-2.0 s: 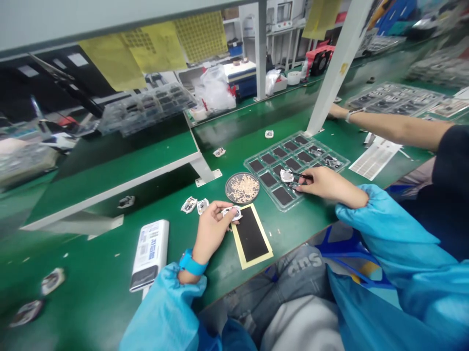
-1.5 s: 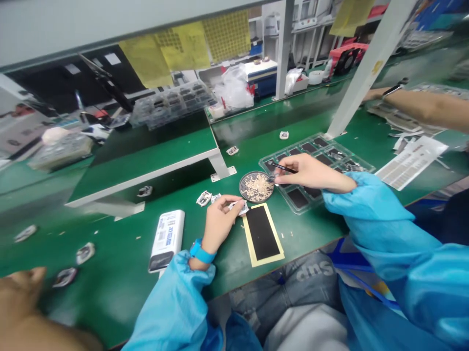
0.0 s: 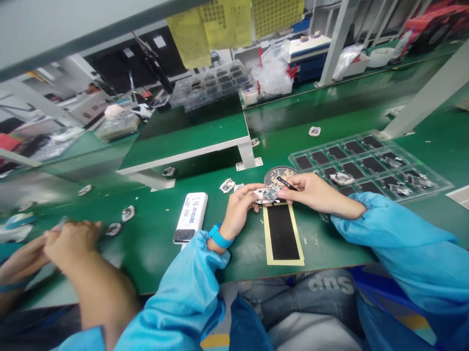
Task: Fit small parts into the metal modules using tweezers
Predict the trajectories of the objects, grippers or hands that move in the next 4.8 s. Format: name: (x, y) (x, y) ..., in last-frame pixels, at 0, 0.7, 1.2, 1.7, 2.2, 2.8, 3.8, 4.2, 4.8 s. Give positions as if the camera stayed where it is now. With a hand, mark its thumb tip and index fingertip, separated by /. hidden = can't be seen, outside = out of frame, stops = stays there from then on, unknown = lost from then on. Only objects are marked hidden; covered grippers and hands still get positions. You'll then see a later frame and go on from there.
black tweezers: (287, 183) (283, 184) (289, 181) (288, 181) (287, 185) (286, 182) (283, 193) (280, 193) (291, 187)
white and silver module: (262, 196) (268, 193) (268, 191) (268, 191) (269, 191) (270, 192) (271, 194) (271, 194) (286, 187)
left hand: (260, 194)/(266, 187) (273, 201)/(269, 183) (272, 200)/(268, 182) (271, 198)/(267, 183) (273, 198)/(270, 186) (273, 197)/(270, 190) (271, 199)/(274, 191) (268, 196)/(270, 188) (274, 194)/(278, 185)
right hand: (277, 194)/(286, 200) (273, 192)/(285, 202) (274, 195)/(277, 185) (273, 194)/(275, 186) (271, 197)/(273, 192) (270, 195)/(274, 193) (278, 197)/(273, 193) (278, 197)/(273, 195) (286, 193)/(280, 187)

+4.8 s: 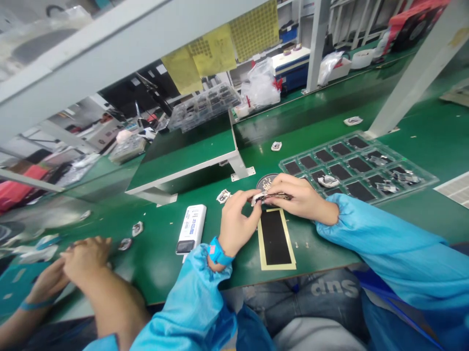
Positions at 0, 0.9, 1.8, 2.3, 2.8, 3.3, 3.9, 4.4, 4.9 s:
black tweezers: (274, 196) (281, 176) (276, 191) (276, 191) (282, 187) (281, 193) (279, 197) (283, 192) (284, 192)
white and silver module: (258, 199) hidden (195, 187) stops
left hand: (260, 203)/(264, 194) (226, 166)/(222, 163) (260, 208)/(259, 206) (257, 213)/(258, 207) (260, 208)/(256, 203) (260, 206)/(256, 202) (261, 207)/(257, 202) (259, 205)/(259, 197) (257, 201)/(258, 194)
right hand: (270, 202)/(264, 196) (271, 186)/(272, 187) (267, 201)/(270, 199) (266, 201)/(268, 199) (268, 197)/(270, 195) (267, 202)/(265, 200) stops

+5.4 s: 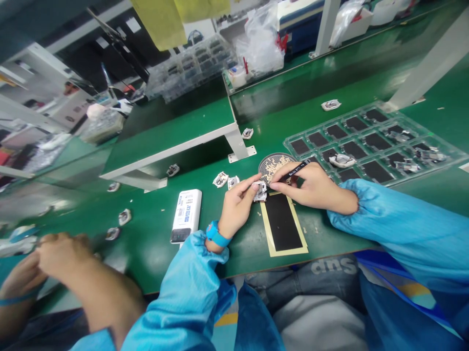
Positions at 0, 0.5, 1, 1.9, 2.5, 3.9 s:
black tweezers: (292, 174) (323, 135) (405, 119) (277, 158) (286, 165) (279, 163)
white and silver module: (259, 191) (252, 184) (253, 186) (266, 192) (269, 204) (260, 175)
small circuit board: hidden hidden hidden (271, 180) (275, 184) (265, 170)
left hand: (258, 185)/(261, 175) (251, 183)/(250, 170) (258, 182)/(255, 178) (270, 172)/(270, 181) (275, 185)/(275, 192) (265, 183)/(260, 163)
right hand: (273, 186)/(272, 183) (325, 115)/(312, 143) (398, 132)/(399, 128) (269, 174)/(264, 168) (274, 182)/(266, 167) (266, 175)/(275, 183)

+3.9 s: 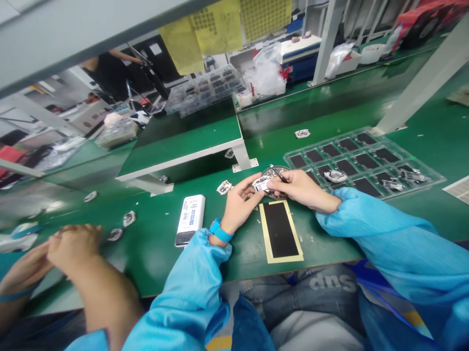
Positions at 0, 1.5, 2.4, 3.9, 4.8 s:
black tweezers: (279, 175) (287, 169) (283, 176) (279, 180) (278, 189)
left hand: (266, 191)/(262, 174) (266, 193)/(256, 181) (267, 193)/(262, 175) (268, 190)/(264, 187) (265, 193)/(266, 189)

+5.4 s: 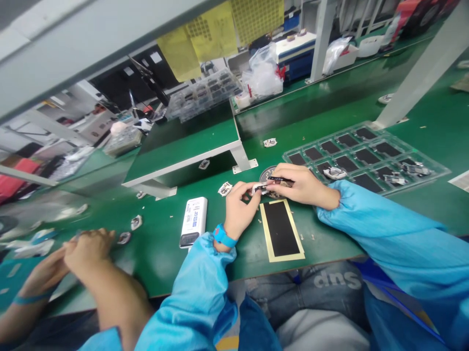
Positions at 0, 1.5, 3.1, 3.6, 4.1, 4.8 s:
black tweezers: (279, 180) (274, 186) (285, 163) (287, 183) (281, 183) (288, 182)
white and silver module: (259, 188) (258, 192) (206, 167) stops
white and silver module: (204, 164) (204, 164) (195, 170) (245, 182) (254, 208) (256, 210)
left hand: (259, 190)/(262, 186) (263, 191)/(265, 189) (203, 174)/(198, 168) (245, 178)/(250, 174) (263, 206)/(265, 203) (264, 207)/(269, 205)
right hand: (270, 188)/(268, 184) (270, 191)/(264, 188) (274, 177)/(275, 174) (273, 197)/(274, 193) stops

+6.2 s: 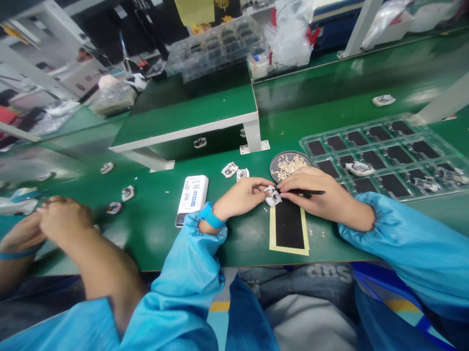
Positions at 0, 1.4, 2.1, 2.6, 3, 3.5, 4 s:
black tweezers: (302, 192) (344, 134) (433, 171) (459, 147) (309, 163) (297, 174) (298, 167)
white and silver module: (273, 196) (274, 172) (279, 179) (279, 183) (268, 180) (270, 176) (275, 175)
small circuit board: hidden hidden hidden (431, 151) (290, 170) (279, 183) (279, 176)
left hand: (272, 193)/(279, 188) (278, 179)/(270, 170) (285, 188)/(278, 174) (281, 187)/(279, 179) (272, 172)/(268, 174) (266, 166)/(267, 170) (279, 178)/(277, 166)
right hand: (286, 196)/(279, 193) (339, 127)/(326, 140) (419, 185)/(411, 177) (416, 151)/(431, 157) (294, 178)/(288, 172) (285, 186)/(285, 189) (283, 176)/(288, 184)

